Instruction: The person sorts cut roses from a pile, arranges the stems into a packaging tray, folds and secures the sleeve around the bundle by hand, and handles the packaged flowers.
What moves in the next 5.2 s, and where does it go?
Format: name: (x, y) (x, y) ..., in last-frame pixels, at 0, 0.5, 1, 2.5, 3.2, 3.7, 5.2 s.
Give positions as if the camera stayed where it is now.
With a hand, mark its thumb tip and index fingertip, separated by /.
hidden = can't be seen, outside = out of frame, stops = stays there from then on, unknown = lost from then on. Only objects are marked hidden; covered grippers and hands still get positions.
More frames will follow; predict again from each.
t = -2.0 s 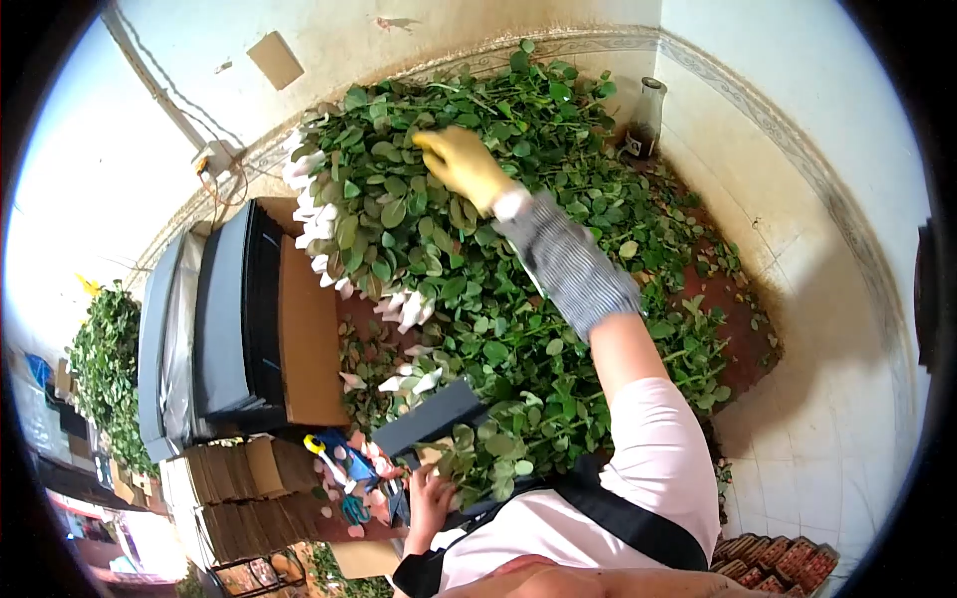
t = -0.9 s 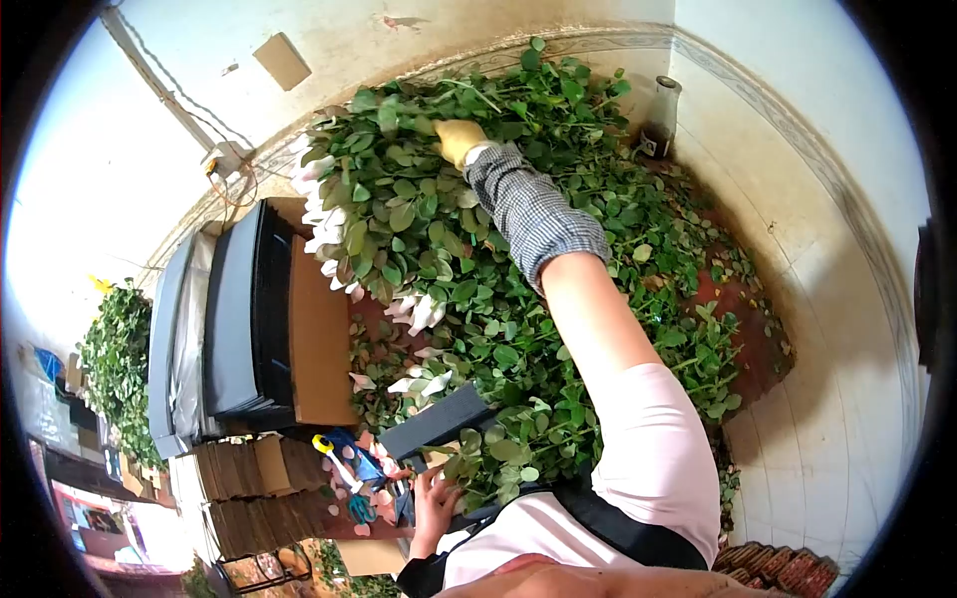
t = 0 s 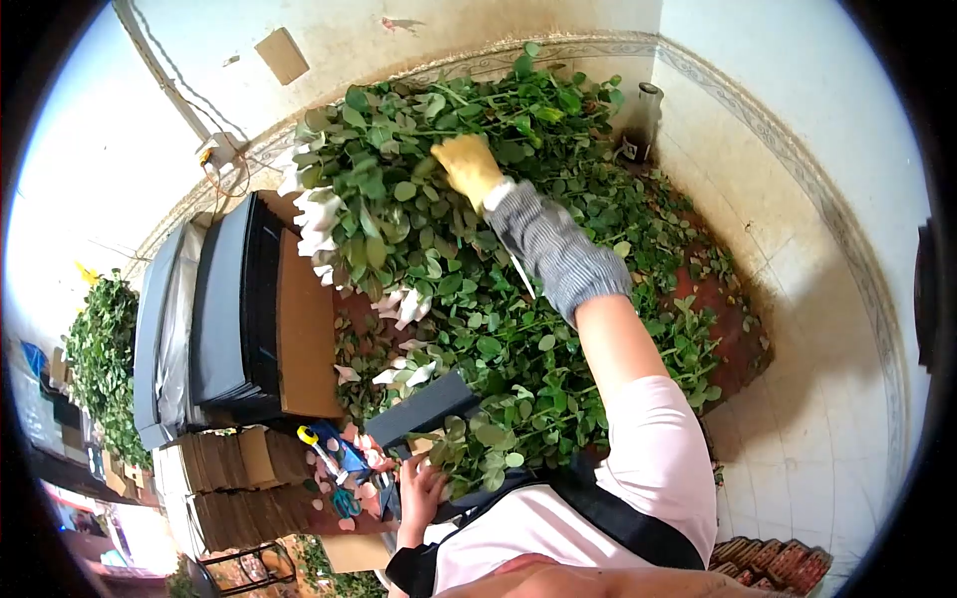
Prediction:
small bunch of leafy roses: (426, 149) (432, 200) (438, 282) (459, 283) hidden hidden hidden
long-stemmed pink rose: hidden hidden hidden hidden (422, 373) (518, 411) (514, 426)
white foam bud net: hidden hidden hidden hidden (351, 400) hidden (427, 445)
left hand: (444, 479)/(438, 470) (442, 478)/(436, 468) (443, 478)/(438, 469) (443, 478)/(435, 469) (441, 476)/(426, 457) stops
right hand: (451, 166)/(443, 157) (461, 212)/(449, 194) (452, 270)/(444, 262) (513, 251)/(500, 244) (559, 294)/(523, 297) (547, 396)/(543, 393) (450, 191)/(450, 168)

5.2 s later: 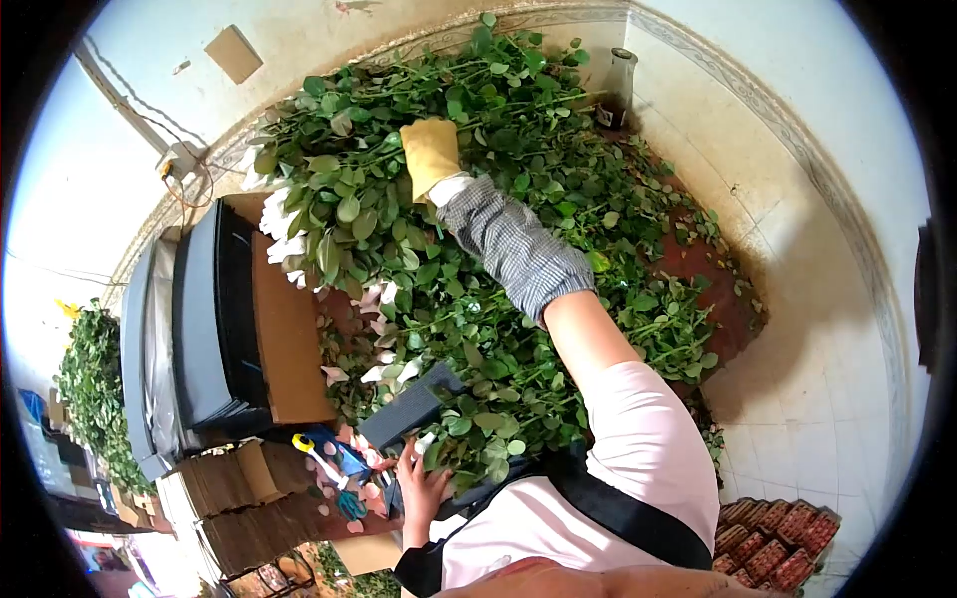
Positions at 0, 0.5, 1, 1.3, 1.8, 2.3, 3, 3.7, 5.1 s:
long-stemmed pink rose: (407, 147) (432, 261) (480, 306) (478, 322) (478, 322) hidden hidden hidden hidden
small bunch of leafy roses: hidden hidden hidden (397, 148) (410, 162) (438, 260) (455, 316) (466, 324) hidden
right hand: (420, 175)/(418, 150) (442, 250)/(445, 253) (503, 301)/(494, 284) (426, 137)/(413, 117) (433, 154)/(438, 159) (452, 250)/(446, 236) (475, 330)/(470, 303) (496, 310)/(495, 305) (610, 183)/(602, 161)

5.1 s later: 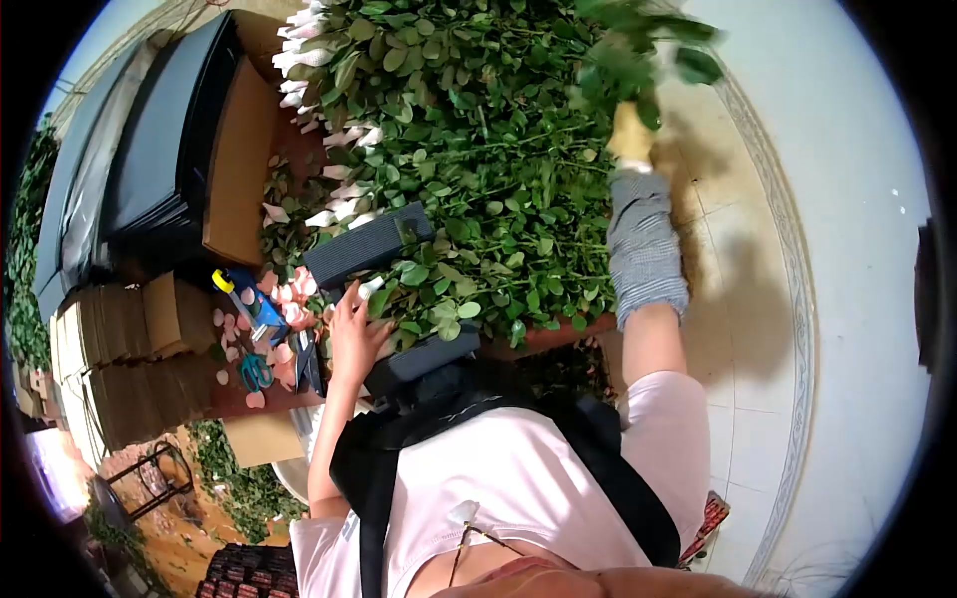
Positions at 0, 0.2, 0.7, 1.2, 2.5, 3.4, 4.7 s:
long-stemmed pink rose: (467, 272) (467, 272) (467, 272) (467, 272) (467, 272) (427, 273) (423, 264)
long-stemmed pink rose: (625, 63) (511, 130) (468, 256) (452, 267) (422, 246) stops
white foam bud net: hidden (386, 151) (360, 281) stops
left hand: (388, 326)/(369, 294) (389, 325)/(368, 293) (388, 325)/(369, 299) (381, 325)/(375, 287) (282, 352)/(290, 359) (353, 304)/(340, 315) (351, 295)/(352, 302)
right hand: (620, 109)/(621, 91) (569, 131)/(561, 113) (523, 248)/(509, 240) (489, 259)/(485, 252) (416, 332)/(413, 325) (389, 302)/(394, 289) (392, 280)/(387, 274)

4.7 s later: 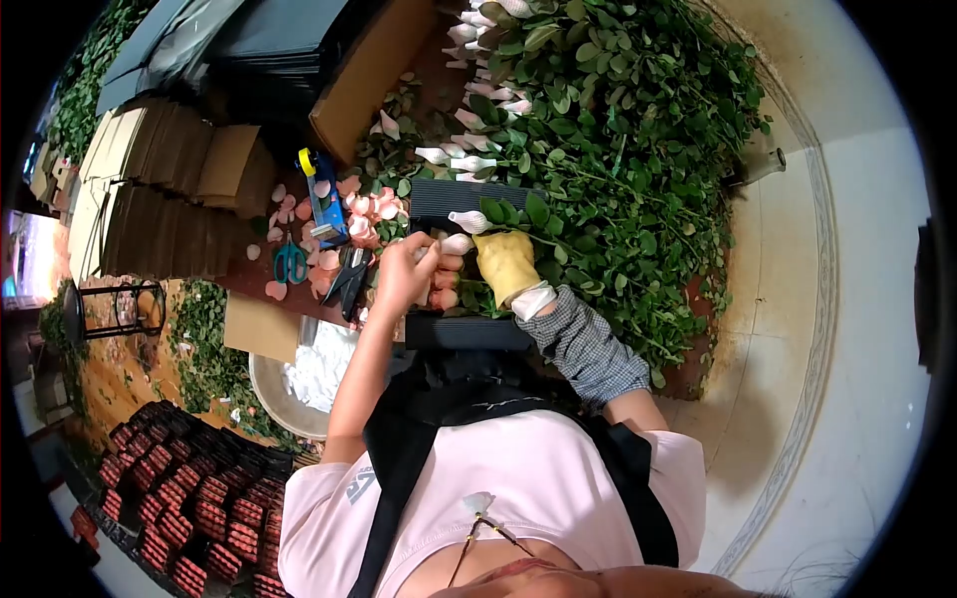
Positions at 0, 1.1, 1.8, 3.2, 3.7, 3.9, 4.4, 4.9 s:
long-stemmed pink rose: (544, 230) (544, 230) (544, 230) (544, 230) (536, 237) (520, 244) (516, 247) (518, 235)
left hand: (442, 244)/(438, 250) (307, 363)/(273, 353) (426, 289)/(425, 283) (436, 278)/(434, 265) (448, 258)/(434, 238) (449, 261)/(432, 239) (445, 263)/(428, 243) (357, 284)/(355, 278)
right hand: (478, 248)/(476, 240) (477, 255)/(481, 245) (454, 293)/(461, 281) (465, 261)/(469, 262) (494, 245)/(493, 228) (463, 244)/(460, 228) (463, 250)/(454, 229) (456, 263)/(452, 235)

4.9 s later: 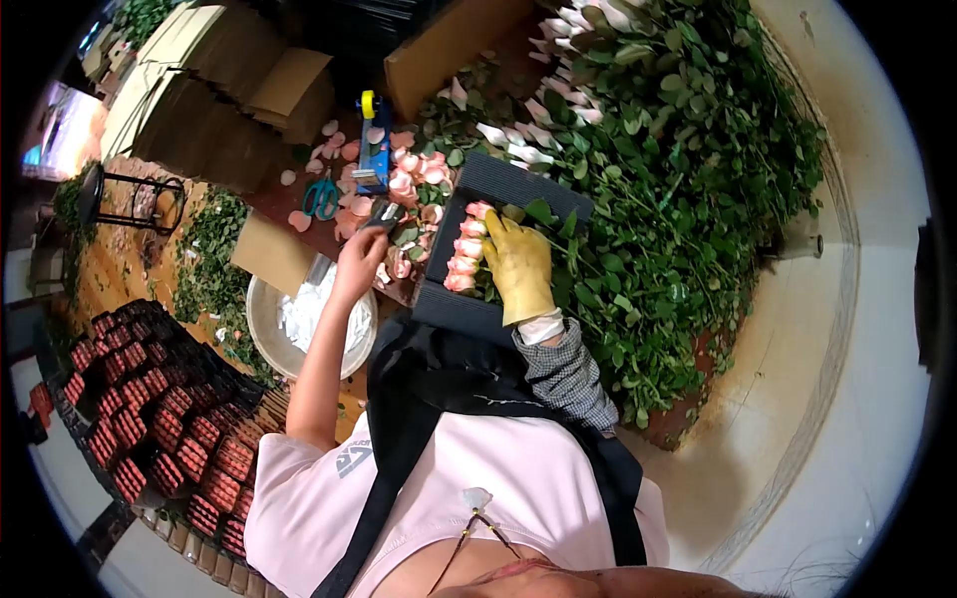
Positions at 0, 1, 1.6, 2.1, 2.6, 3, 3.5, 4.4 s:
small brown cardboard insert: (290, 85) (434, 189) (485, 252) (482, 249) (484, 247) (490, 238) (505, 224) hidden
left hand: (384, 237)/(384, 230) (415, 186)/(415, 167) (566, 562)/(651, 498) (482, 270)/(509, 221) (476, 289)/(499, 221) (478, 260)/(498, 223) (485, 260)/(504, 230) (470, 267)/(481, 218)
right hand: (488, 244)/(493, 216) (530, 281)/(533, 247) (500, 256)/(502, 248) (490, 246)/(502, 248) (498, 364)/(485, 336) (511, 289)/(550, 235) (507, 245)/(517, 242) (521, 262)/(525, 238)

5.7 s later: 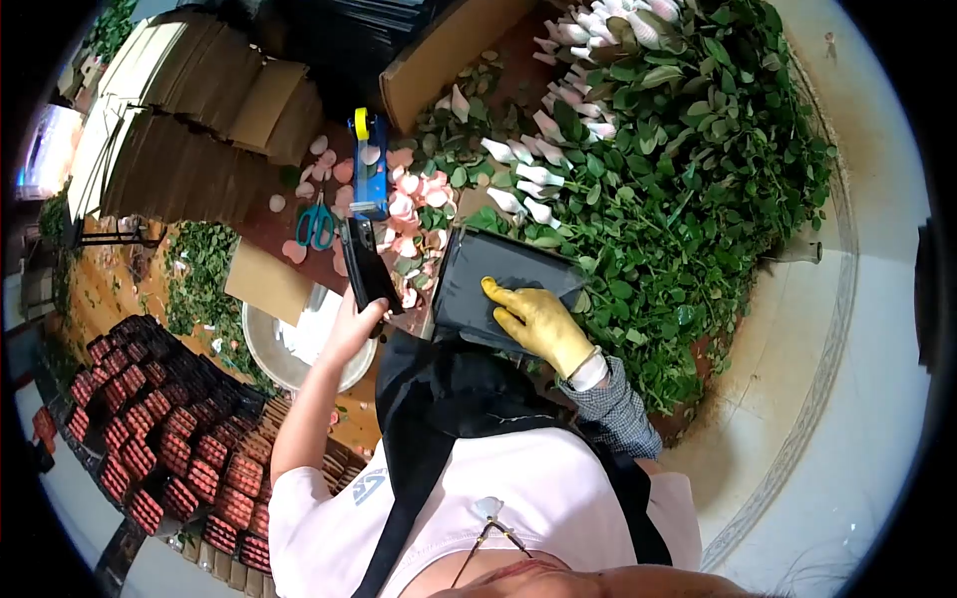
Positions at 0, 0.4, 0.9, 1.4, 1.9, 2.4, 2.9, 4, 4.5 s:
black corrugated packaging sleeve: (505, 292) (505, 290) (496, 293) (489, 291) (500, 290) (539, 293) (522, 296) stops
black stapler: (368, 266) (432, 305) (400, 334) (403, 320) (428, 240) (474, 271) (573, 356) (559, 337) (633, 387)
left hand: (383, 301)/(379, 271) (419, 334)/(415, 302) (370, 354)/(373, 316) (378, 308)/(401, 289) (434, 241)/(437, 251) (473, 314)/(457, 241) (522, 322)/(537, 302) (520, 319)/(533, 304) (600, 277)/(597, 270)
right hand: (496, 314)/(484, 284) (499, 312)/(486, 283) (495, 313)/(484, 285) (497, 318)/(484, 285) (496, 310)/(485, 283) (511, 367)/(515, 317) (565, 378)/(577, 371) (550, 365)/(551, 357) (613, 404)/(612, 385)

